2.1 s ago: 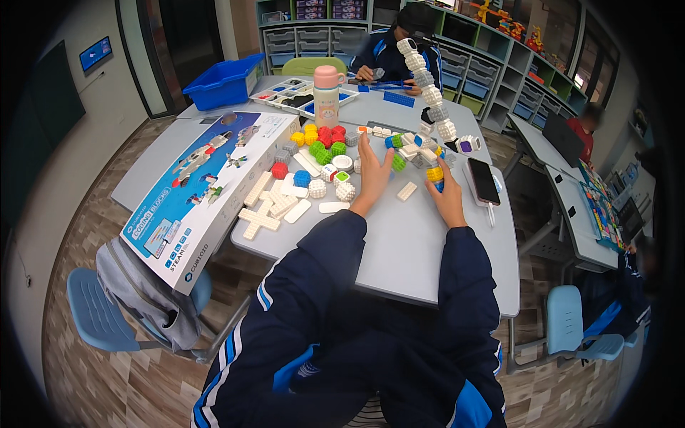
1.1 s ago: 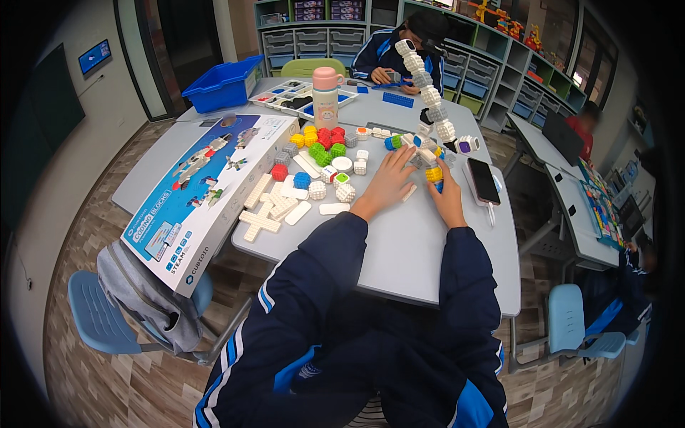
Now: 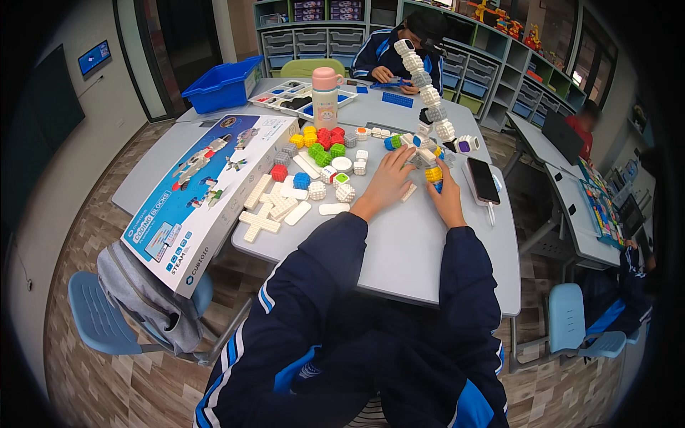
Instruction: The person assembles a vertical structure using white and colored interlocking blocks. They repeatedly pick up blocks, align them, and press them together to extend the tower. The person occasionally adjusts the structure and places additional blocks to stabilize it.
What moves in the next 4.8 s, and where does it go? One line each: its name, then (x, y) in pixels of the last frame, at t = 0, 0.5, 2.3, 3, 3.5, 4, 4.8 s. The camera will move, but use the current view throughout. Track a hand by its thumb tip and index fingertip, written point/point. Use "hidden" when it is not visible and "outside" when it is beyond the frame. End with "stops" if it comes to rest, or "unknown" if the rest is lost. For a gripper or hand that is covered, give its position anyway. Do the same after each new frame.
white and gray block tower with colored legs: (439, 121) (439, 121) (439, 120) (439, 120) (439, 120) (439, 120) (427, 132)

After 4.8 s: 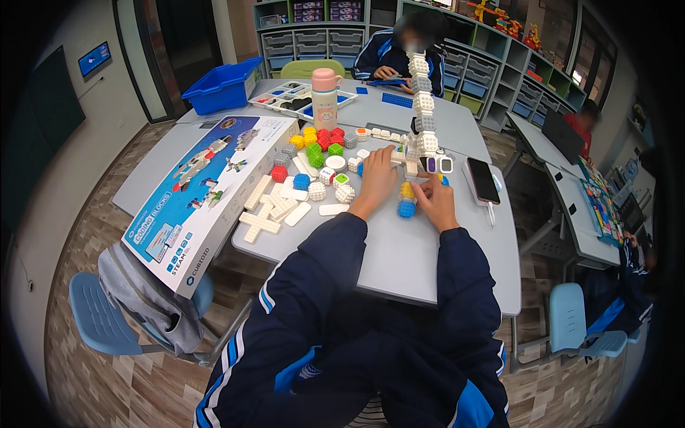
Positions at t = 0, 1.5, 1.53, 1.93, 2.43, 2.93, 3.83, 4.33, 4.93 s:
left hand: (392, 170)/(393, 148) (395, 176)/(390, 162) stops
right hand: (413, 185)/(420, 177) (426, 191)/(436, 178) stops

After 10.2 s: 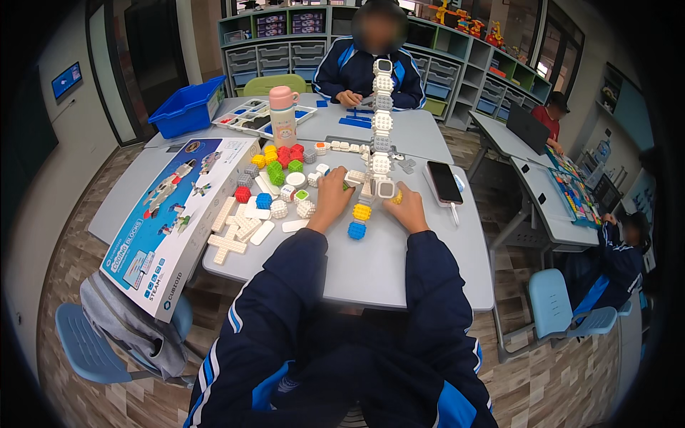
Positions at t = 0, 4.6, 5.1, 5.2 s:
right hand: (385, 200)/(395, 186) (493, 306)/(513, 255) (400, 189)/(401, 182) (394, 200)/(397, 189)

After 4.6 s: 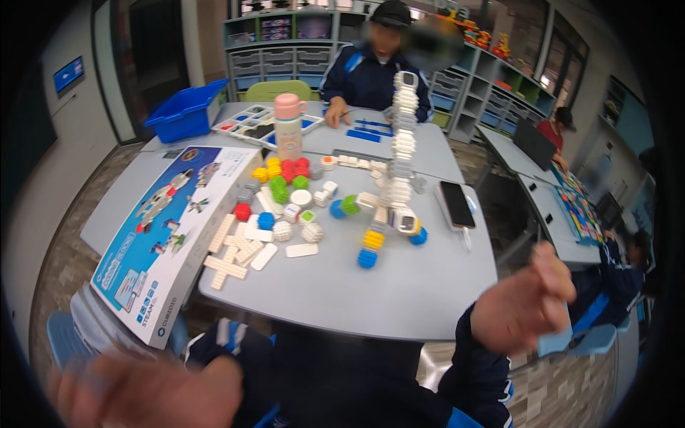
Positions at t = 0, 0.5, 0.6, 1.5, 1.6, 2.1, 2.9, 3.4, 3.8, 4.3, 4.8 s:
right hand: (518, 359)/(546, 311) (412, 211)/(413, 204) (405, 223)/(408, 211) (406, 222)/(405, 211) (405, 222)/(405, 212) (396, 229)/(404, 212) stops

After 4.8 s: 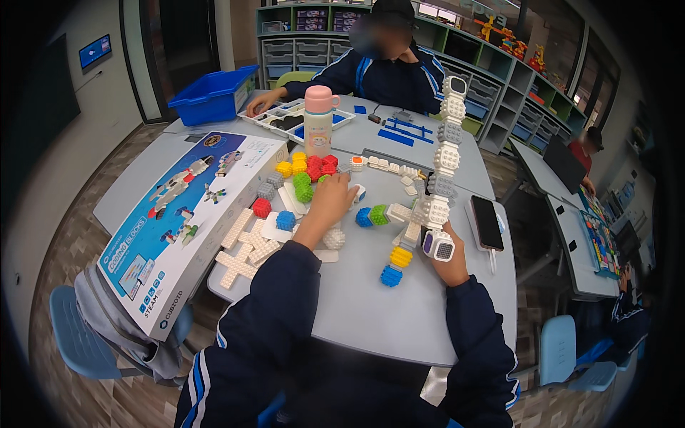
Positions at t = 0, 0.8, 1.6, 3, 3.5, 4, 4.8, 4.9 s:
left hand: (359, 189)/(351, 181) (350, 195)/(338, 188) (338, 189)/(330, 167) (330, 186)/(329, 168) (334, 189)/(336, 175) (326, 183)/(321, 171) (415, 234)/(418, 188) (415, 236)/(418, 189)
right hand: (423, 241)/(432, 221) (421, 242)/(433, 224) (422, 241)/(432, 224) (463, 223)/(483, 187) (460, 201)/(459, 187) (482, 176)/(479, 171) (425, 189)/(455, 189) (424, 190)/(455, 189)

